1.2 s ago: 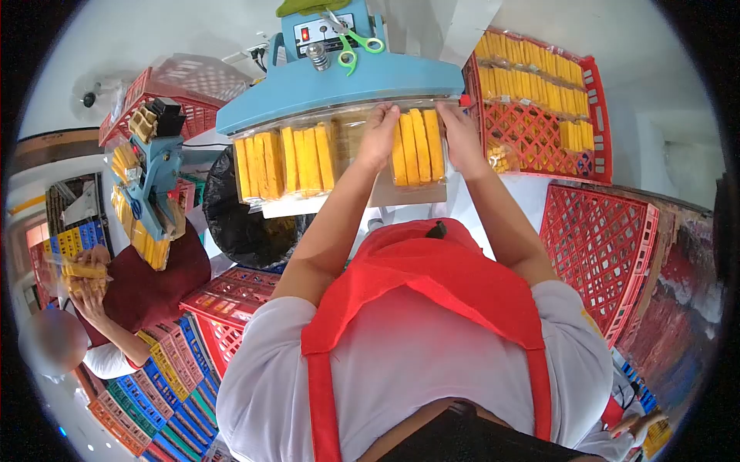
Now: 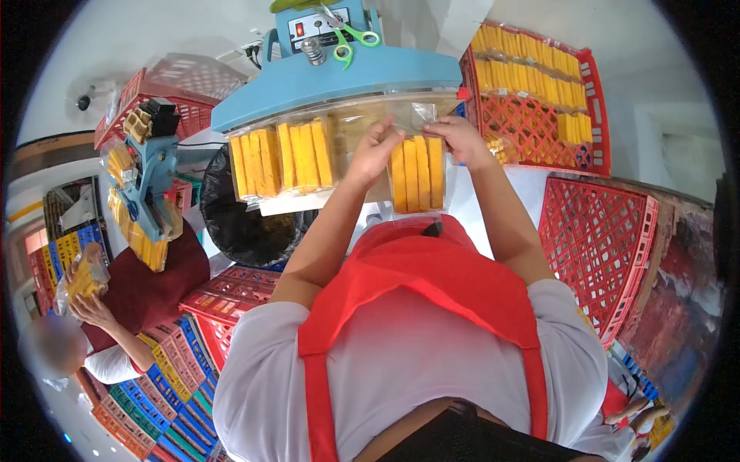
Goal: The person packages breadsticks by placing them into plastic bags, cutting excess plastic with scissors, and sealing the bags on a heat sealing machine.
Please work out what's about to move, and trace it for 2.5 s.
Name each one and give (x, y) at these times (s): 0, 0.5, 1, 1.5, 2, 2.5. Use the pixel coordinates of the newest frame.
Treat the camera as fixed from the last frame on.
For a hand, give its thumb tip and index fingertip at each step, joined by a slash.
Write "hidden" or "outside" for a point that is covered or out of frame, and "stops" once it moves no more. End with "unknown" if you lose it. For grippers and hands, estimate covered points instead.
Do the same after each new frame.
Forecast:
clear bag of yellow breadsticks: (417, 171) (421, 141) (374, 143) (366, 144) (373, 141) (379, 141)
left hand: (401, 132)/(393, 118) (398, 100)/(394, 96) (374, 178)/(369, 146) (360, 187)/(363, 157) (365, 184)/(371, 154) (367, 187)/(373, 153)
right hand: (423, 125)/(423, 130) (442, 113)/(439, 101) (382, 129)/(391, 110) (432, 140)/(439, 124) (497, 172)/(511, 168) (498, 166)/(521, 160)

